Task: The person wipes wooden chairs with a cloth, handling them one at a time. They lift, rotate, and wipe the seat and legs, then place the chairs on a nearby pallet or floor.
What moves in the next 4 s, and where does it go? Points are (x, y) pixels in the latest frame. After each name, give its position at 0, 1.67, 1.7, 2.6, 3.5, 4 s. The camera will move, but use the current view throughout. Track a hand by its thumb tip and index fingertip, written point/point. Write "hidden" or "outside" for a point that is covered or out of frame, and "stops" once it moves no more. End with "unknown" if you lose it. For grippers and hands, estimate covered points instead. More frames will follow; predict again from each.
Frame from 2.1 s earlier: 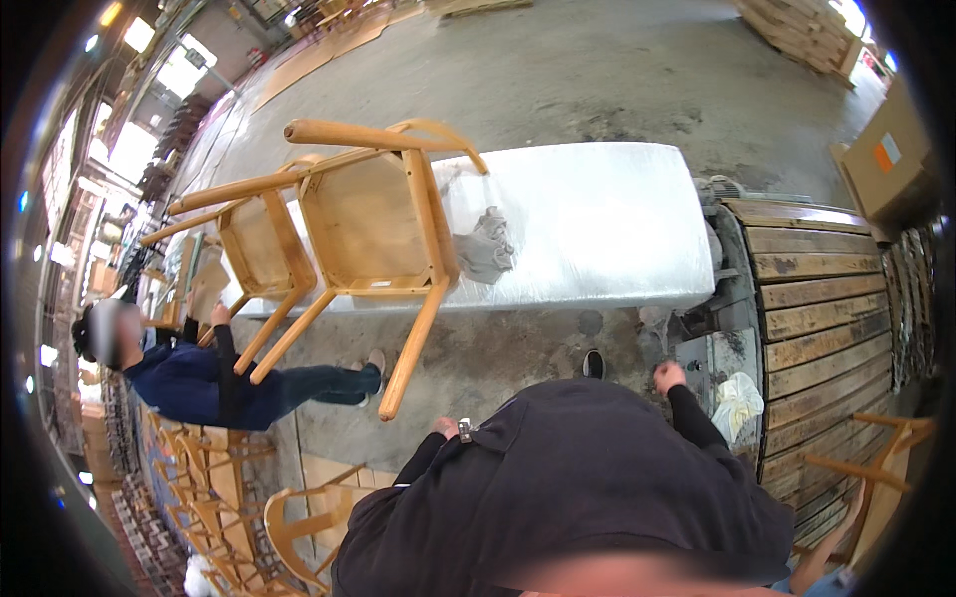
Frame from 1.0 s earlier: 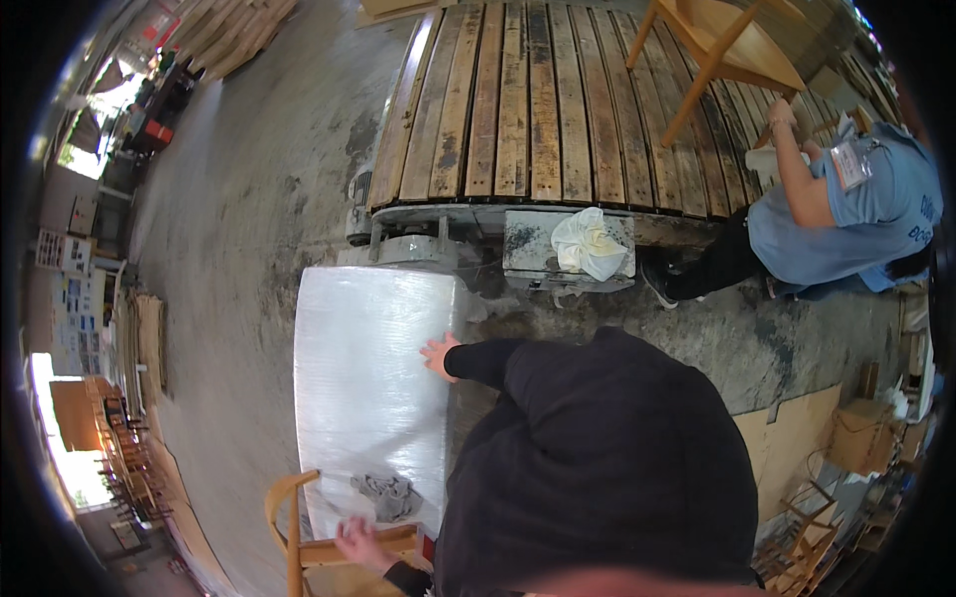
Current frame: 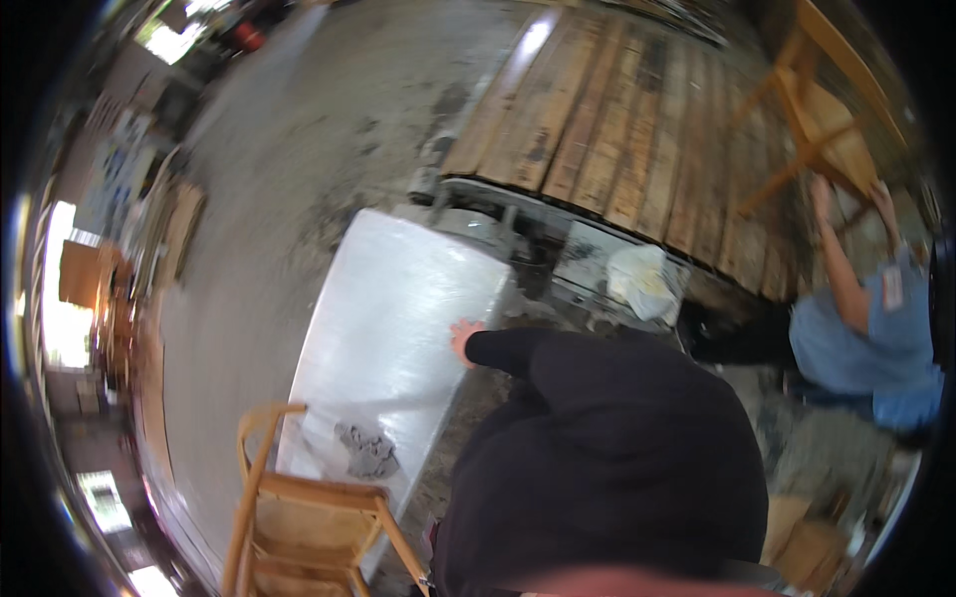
wooden chair with curved backrest: (311, 525) (311, 525) (311, 525) (311, 525) (307, 524) (313, 501)
left hand: (469, 475)/(467, 475) (514, 501)/(521, 503) (513, 503)/(520, 506) outside outside outside
right hand: (476, 367)/(456, 342) (488, 357)/(460, 326) (487, 357)/(459, 326) (236, 531)/(211, 513) (232, 555)/(230, 548) (225, 555)/(227, 548)

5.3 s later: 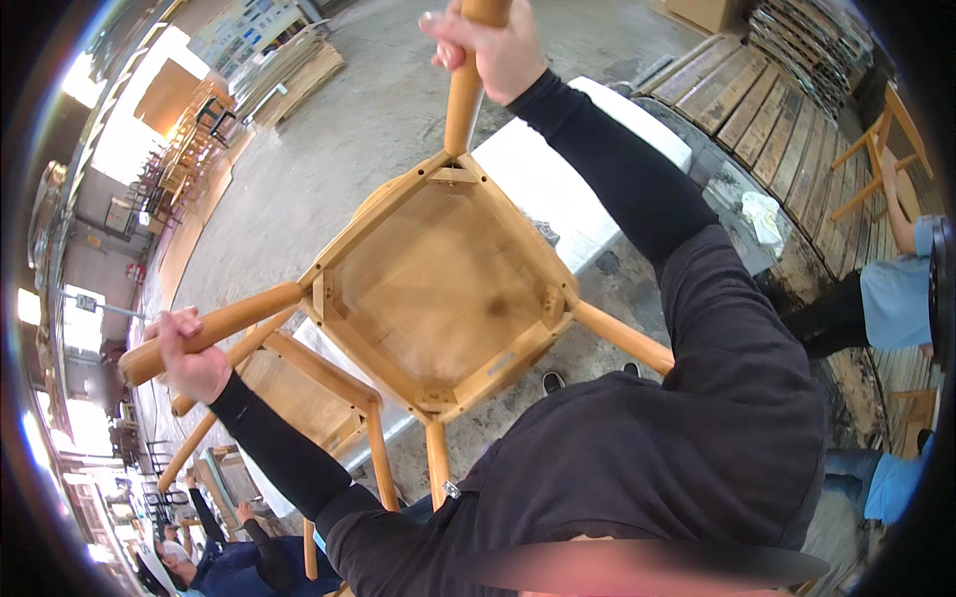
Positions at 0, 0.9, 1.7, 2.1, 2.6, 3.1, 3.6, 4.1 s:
wooden chair with curved backrest: (436, 287) (583, 95) (601, 105) (603, 107) (614, 118) (617, 125) (615, 118) (602, 116)
left hand: (165, 315)/(168, 328) (432, 0)/(430, 4) (529, 4)/(520, 5) (521, 11)/(527, 17) (543, 29)/(541, 32) (537, 22)/(525, 24) (548, 7)/(531, 9) (693, 256)/(679, 258)
right hand: (426, 29)/(451, 43) outside outside outside outside outside outside outside

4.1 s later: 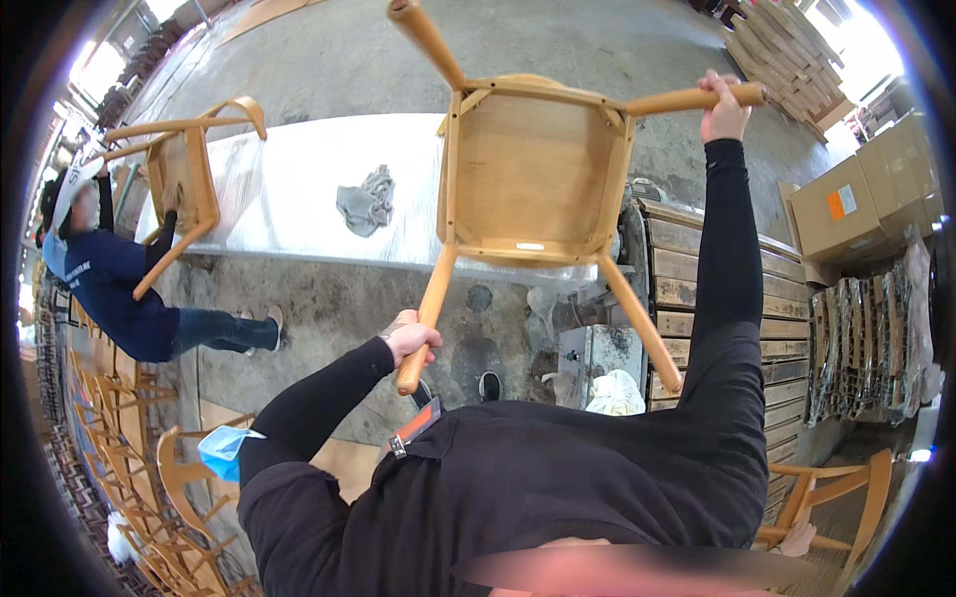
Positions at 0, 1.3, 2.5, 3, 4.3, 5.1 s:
wooden chair with curved backrest: (535, 172) (537, 174) (539, 174) (527, 185) (505, 168) (505, 162)
left hand: (437, 341)/(428, 330) (430, 304)/(436, 306) (441, 307)/(439, 306) (399, 336)/(408, 321) (374, 314)/(392, 304) (312, 429)/(312, 435)
right hand: (709, 70)/(716, 77) (706, 77)/(710, 78) (619, 318)/(625, 308) (597, 346)/(600, 331) (588, 323)/(589, 291) (529, 334)/(529, 341)

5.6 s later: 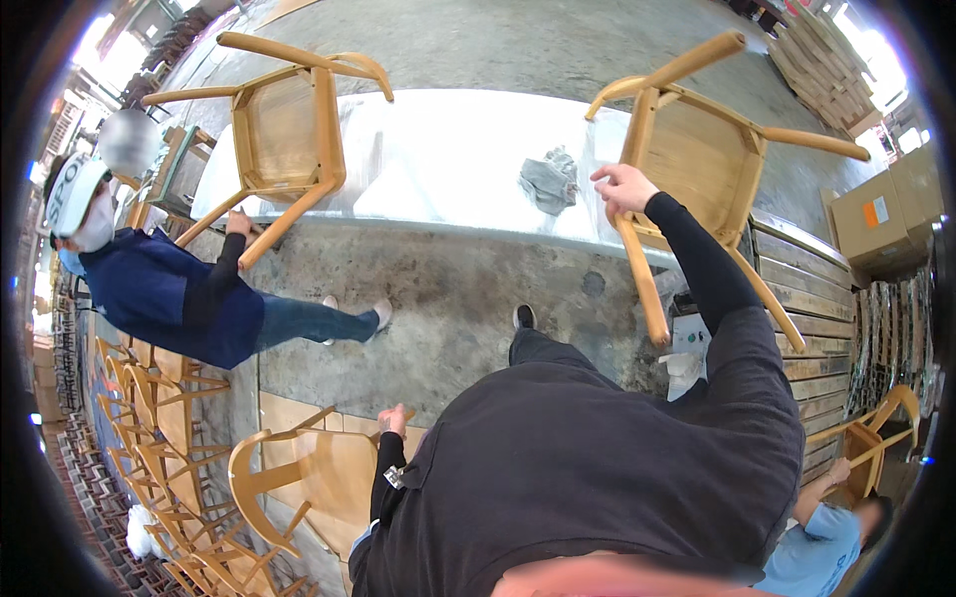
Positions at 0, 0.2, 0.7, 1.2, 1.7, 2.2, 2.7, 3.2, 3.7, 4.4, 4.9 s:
grey cloth: (548, 181) (548, 181) (373, 189) (260, 271) (266, 264) (317, 184) (212, 241) (183, 243) (190, 247) (232, 78) (319, 34)
left hand: (404, 397)/(404, 411) (408, 376)/(408, 391) (281, 303)/(288, 301) (238, 282)/(240, 272) (241, 281)/(239, 276) (257, 255)/(268, 245) (164, 273)/(169, 271) (162, 252)/(176, 241) (174, 244)/(182, 237) (194, 258)/(199, 246) (194, 265)/(199, 252)
right hand: (601, 187)/(598, 181) (558, 185)/(565, 155) (381, 195)/(385, 183) (271, 269)/(261, 259) (262, 257)/(276, 257) (307, 187)/(318, 189) (204, 225)/(208, 236) (182, 244)/(192, 235) (184, 224)/(193, 225) (222, 95)/(238, 75) (288, 40)/(310, 30)

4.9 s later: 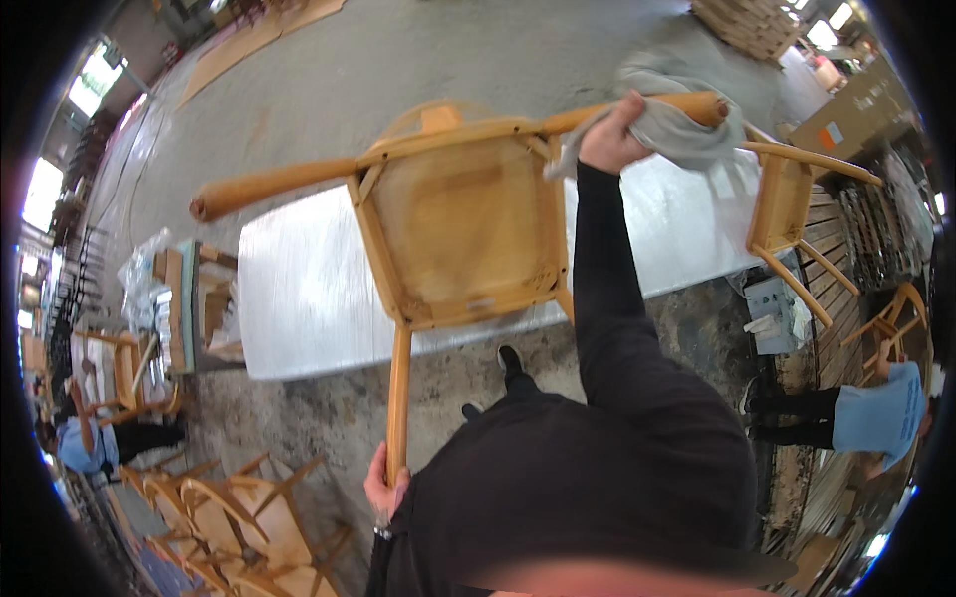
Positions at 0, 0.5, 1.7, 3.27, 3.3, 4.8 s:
wooden chair with curved backrest: (466, 224) (466, 224) (483, 225) (710, 195) (710, 196) (696, 201)
grey cloth: (672, 116) (374, 229) (307, 324) stops
left hand: (401, 469)/(381, 444) (406, 464)/(386, 439) (259, 140)/(269, 146) (669, 83)/(666, 85) (669, 85)/(666, 87) (693, 489)/(702, 486)
right hand: (629, 105)/(654, 102) (342, 274)/(342, 248) (563, 333)/(567, 342) (741, 287)/(742, 295) (740, 289)/(741, 296) (644, 361)/(641, 357)

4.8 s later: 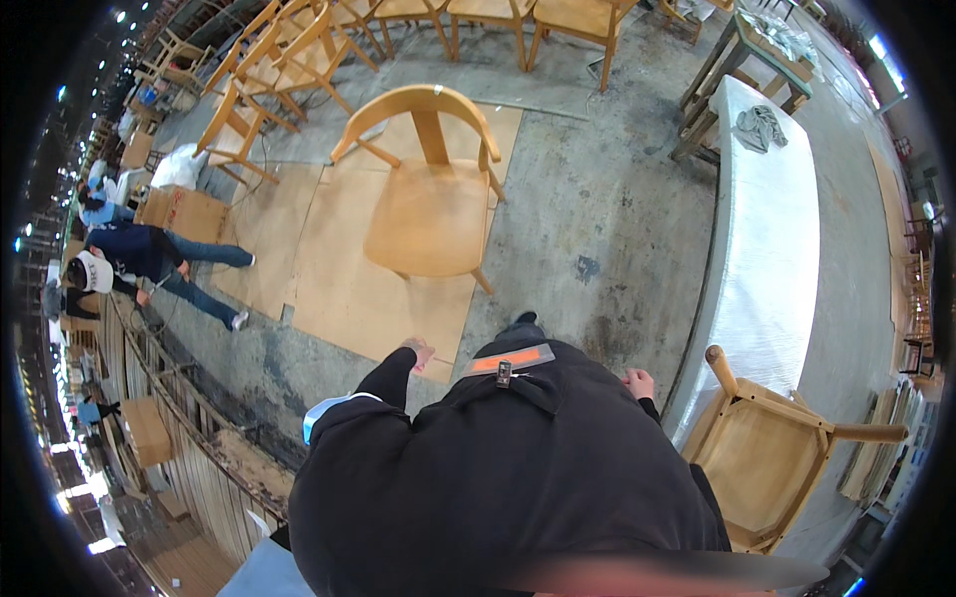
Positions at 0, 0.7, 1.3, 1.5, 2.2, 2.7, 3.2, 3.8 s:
wooden chair with curved backrest: (429, 206) (429, 206) (413, 200) (414, 208) (409, 192) (466, 93) (524, 101) (581, 76)
left hand: (437, 349)/(431, 361) (467, 213)/(463, 224) (486, 110)/(466, 123) (480, 124)/(463, 127) (396, 127)/(400, 129) (418, 33)/(430, 36) outside/(465, 0) outside
right hand: (628, 366)/(625, 368) (620, 315)/(619, 320) (656, 240)/(659, 250) (640, 165)/(642, 174) (614, 151)/(614, 158) (563, 72)/(558, 88) (650, 57)/(644, 58) (717, 34)/(713, 36)

